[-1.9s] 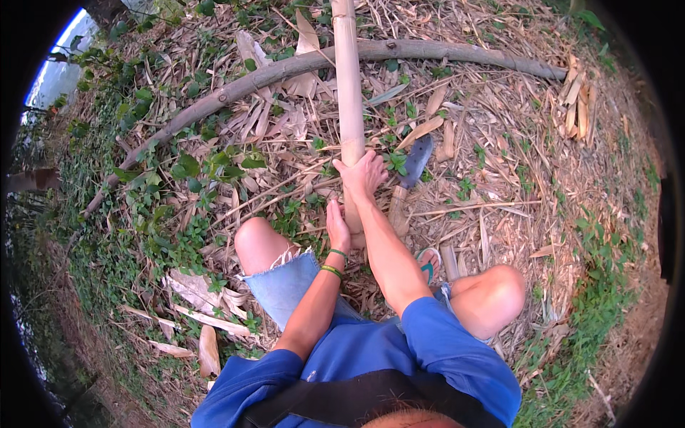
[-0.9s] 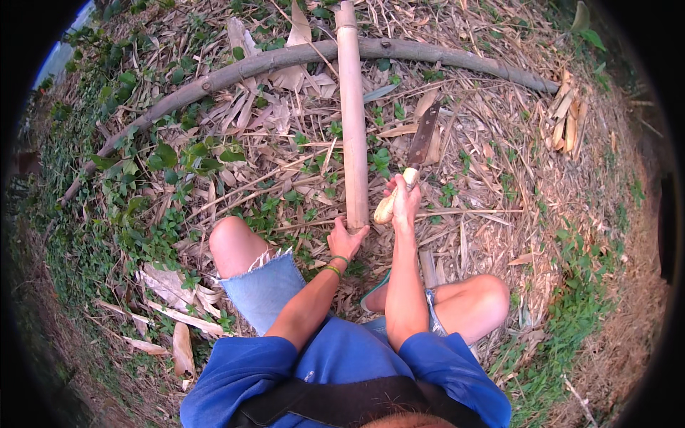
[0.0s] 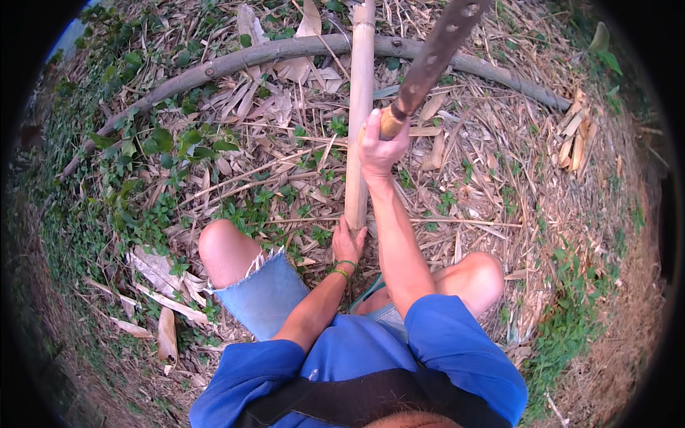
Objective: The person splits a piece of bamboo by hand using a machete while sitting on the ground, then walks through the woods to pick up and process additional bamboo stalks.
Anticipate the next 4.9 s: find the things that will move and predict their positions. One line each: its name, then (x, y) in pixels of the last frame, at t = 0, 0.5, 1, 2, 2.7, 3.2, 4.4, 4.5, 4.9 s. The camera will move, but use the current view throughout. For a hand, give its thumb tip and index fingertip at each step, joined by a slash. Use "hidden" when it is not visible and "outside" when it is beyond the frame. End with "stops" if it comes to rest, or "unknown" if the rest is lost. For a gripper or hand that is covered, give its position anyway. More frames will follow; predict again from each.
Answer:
pale bamboo section: (360, 109) (368, 115) (368, 118) (371, 85) (367, 88) (368, 92) (360, 90) (364, 92) (368, 93)
machete with wooden handle: (420, 80) (390, 114) (380, 119) (392, 115) (379, 136) (386, 133) (381, 127) (391, 124) (389, 125)
left hand: (365, 229)/(343, 214) (369, 231)/(346, 213) (367, 228)/(347, 212) (367, 187)/(349, 167) (364, 194)/(347, 184) (367, 199)/(350, 188) stops
right hand: (375, 107)/(381, 108) (384, 130)/(388, 138) (368, 141)/(373, 153) (376, 142)/(378, 151) (369, 159)/(370, 169) (378, 164)/(380, 173) (375, 161)/(378, 162) (388, 156)/(389, 161) (381, 155)/(381, 164)

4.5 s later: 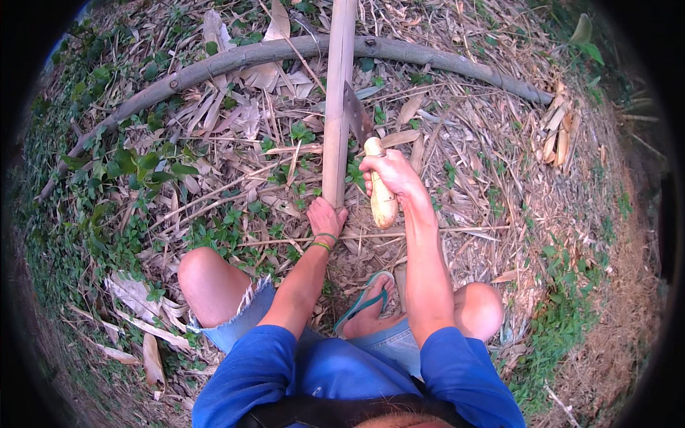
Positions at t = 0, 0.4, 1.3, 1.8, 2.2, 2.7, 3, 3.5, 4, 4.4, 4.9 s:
pale bamboo section: (337, 96) (341, 97) (325, 102) (326, 105) (326, 104) (324, 95) (331, 98) (332, 99) (330, 97) (329, 107) (333, 102)
machete with wooden handle: (365, 131) (362, 132) (354, 150) (354, 147) (359, 150) (389, 135) (453, 114) (365, 57) outside (344, 58) (345, 55)
left hand: (345, 212)/(325, 204) (342, 211)/(324, 203) (352, 211)/(325, 205) (347, 209)/(327, 205) (346, 208)/(328, 203) (334, 212)/(320, 206) (336, 218)/(323, 211) (339, 217)/(317, 212) (340, 226)/(320, 220) (345, 228)/(322, 229) (344, 216)/(324, 218)
right hand: (363, 165)/(364, 171) (355, 165)/(356, 175) (354, 183)/(357, 180) (356, 185)/(360, 180) (367, 185)/(377, 173) (414, 167)/(419, 153) (434, 143)/(437, 148) (355, 94)/(361, 99) unknown

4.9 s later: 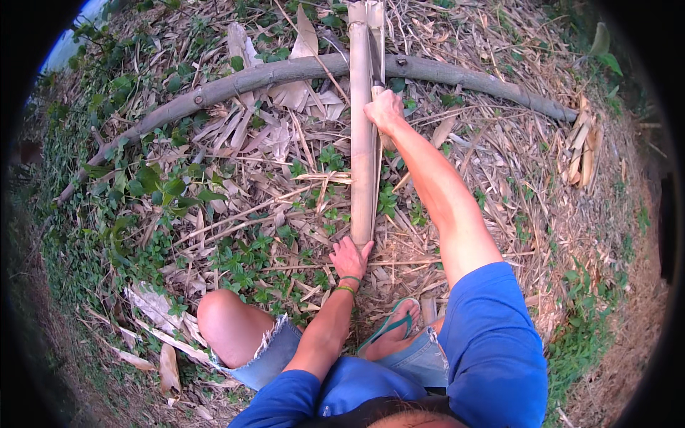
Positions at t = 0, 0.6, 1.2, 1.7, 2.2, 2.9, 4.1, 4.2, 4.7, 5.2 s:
pale bamboo section: (363, 123) (373, 124) (373, 152) (380, 149) (370, 136) (356, 129) (265, 128) (259, 160) (335, 230) (451, 333)
machete with wooden handle: (377, 77) (458, 156) (451, 174) stops
left hand: (373, 241)/(352, 242) (374, 246)/(350, 243) (348, 254)/(339, 244) (357, 243)/(357, 251) (347, 231)/(346, 236) (318, 206)/(320, 213) (135, 202)/(130, 205) (135, 209)/(129, 211) (195, 362)/(196, 371) outside
right hand: (370, 106)/(380, 104) (437, 181)/(456, 181) (364, 254)/(381, 239) (357, 254)/(370, 247) (367, 258)/(376, 252) (426, 242)/(440, 241) (567, 276)/(569, 277) (556, 286)/(558, 289) (543, 355)/(535, 377) (542, 427)/outside

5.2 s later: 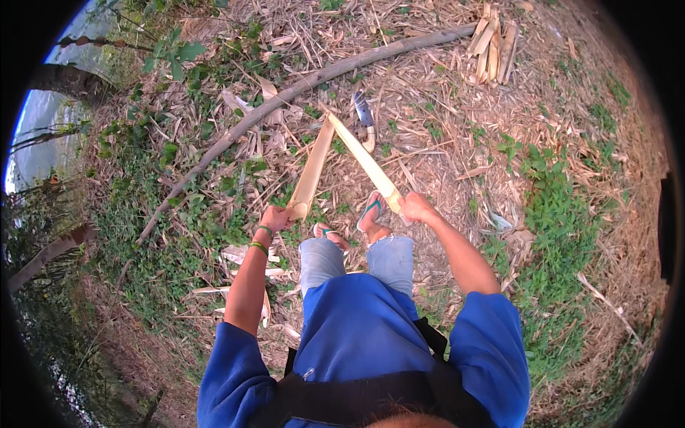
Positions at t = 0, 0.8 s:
pale bamboo section: (314, 166) (351, 157)
left hand: (296, 209)/(295, 217) (318, 168)/(309, 175)
right hand: (396, 202)/(402, 214) (378, 215)/(381, 228)

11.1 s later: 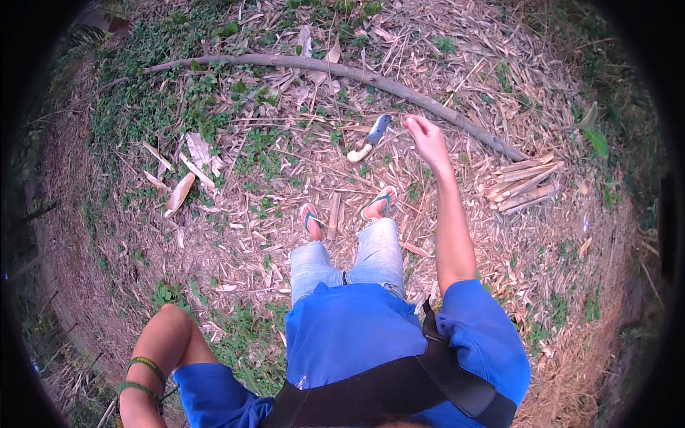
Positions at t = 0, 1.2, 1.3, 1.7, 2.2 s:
machete with wooden handle: (372, 139) (386, 144) (384, 144) (352, 136) (283, 148)
left hand: outside (324, 201)/(321, 195) (310, 216)/(308, 211) (253, 306)/(256, 304) (285, 317)/(287, 314)
right hand: (409, 120)/(407, 118) (381, 151)/(383, 154) (379, 155)/(382, 158) (353, 141)/(357, 144) (290, 155)/(294, 157)

